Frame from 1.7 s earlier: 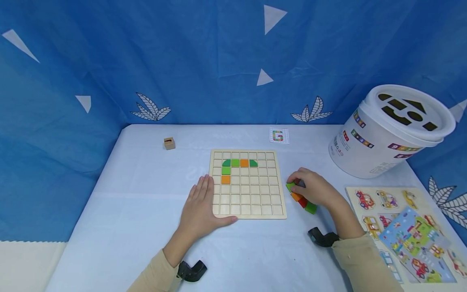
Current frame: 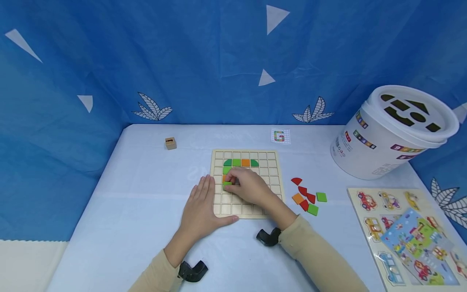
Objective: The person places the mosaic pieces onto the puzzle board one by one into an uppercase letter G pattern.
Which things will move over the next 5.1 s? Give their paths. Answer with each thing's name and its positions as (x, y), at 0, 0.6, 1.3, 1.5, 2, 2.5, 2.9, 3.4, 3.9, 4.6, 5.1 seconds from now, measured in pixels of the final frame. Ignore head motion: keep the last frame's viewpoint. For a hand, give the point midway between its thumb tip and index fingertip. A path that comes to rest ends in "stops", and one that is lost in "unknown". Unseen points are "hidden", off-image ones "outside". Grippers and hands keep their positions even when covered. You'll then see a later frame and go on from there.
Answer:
red quarter-circle tile: (296, 181) (296, 181) (297, 180) (298, 179) (297, 178) (296, 178) (293, 177) (294, 177) (261, 182) (227, 197) (226, 198)
right hand: (224, 188) (223, 192) (275, 176) (291, 179) (295, 181) (296, 181) (292, 179) (293, 179) (259, 186) (224, 201) (225, 204)

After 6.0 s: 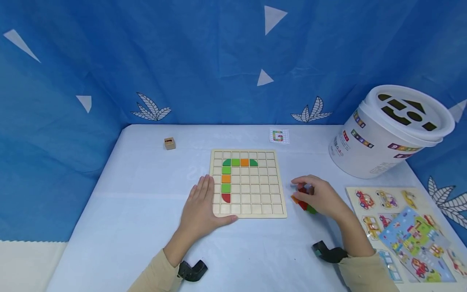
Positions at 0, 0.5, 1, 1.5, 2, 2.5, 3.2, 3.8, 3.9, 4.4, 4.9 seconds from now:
light green square tile: (321, 195) (322, 194) (320, 191) (284, 187) (244, 196) (235, 198) stops
orange square tile: (295, 198) (295, 198) (295, 198) (295, 198) (295, 198) (295, 198) (295, 197) (296, 197) (296, 197) (298, 193) (258, 193)
right hand: (293, 191) (318, 197) (318, 194) (283, 187) (241, 198) (233, 200) (262, 194) (296, 198) (296, 199) (297, 198) (256, 198)

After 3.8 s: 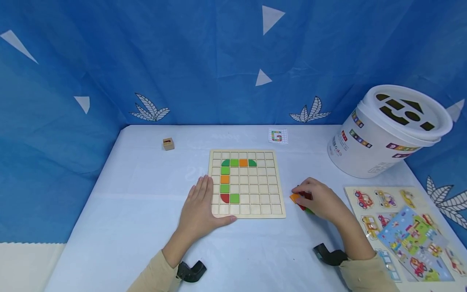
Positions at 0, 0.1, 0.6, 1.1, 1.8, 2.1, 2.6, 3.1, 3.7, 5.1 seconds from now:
orange square tile: (295, 197) (295, 197) (297, 193) (257, 193) (246, 196) stops
right hand: (295, 198) (295, 199) (296, 198) (255, 198) (242, 201) (242, 202) (261, 195) (305, 195) (308, 201) (299, 194)

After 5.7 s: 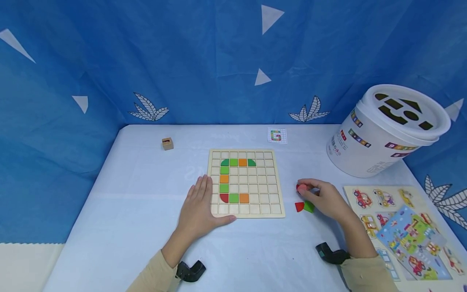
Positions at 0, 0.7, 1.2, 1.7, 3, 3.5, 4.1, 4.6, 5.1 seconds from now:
red quarter-circle tile: (302, 188) (301, 187) (303, 188) (302, 187) (275, 194) (259, 196) (255, 196) stops
right hand: (298, 189) (296, 190) (295, 192) (296, 187) (271, 200) (254, 203) (250, 202) stops

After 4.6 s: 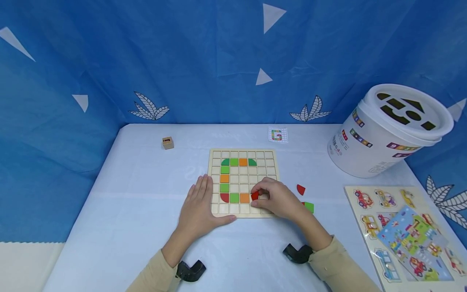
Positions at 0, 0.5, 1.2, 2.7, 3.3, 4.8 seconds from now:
light green square tile: (309, 207) (309, 207) (309, 207) hidden (309, 207) (255, 187)
right hand: (251, 202) (250, 202) (252, 200) (278, 200) (307, 210) (251, 190)

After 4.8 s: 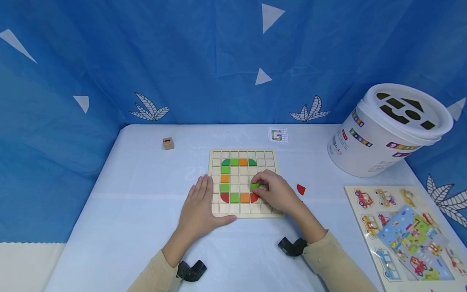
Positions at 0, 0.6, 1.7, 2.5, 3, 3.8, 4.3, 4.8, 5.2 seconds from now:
red quarter-circle tile: (301, 189) (301, 189) (300, 189) (297, 189) (296, 189) (269, 178) (253, 178) stops
right hand: (252, 189) (251, 190) (301, 190) (296, 191) (293, 192) (267, 180) (250, 180) (251, 181) (270, 186)

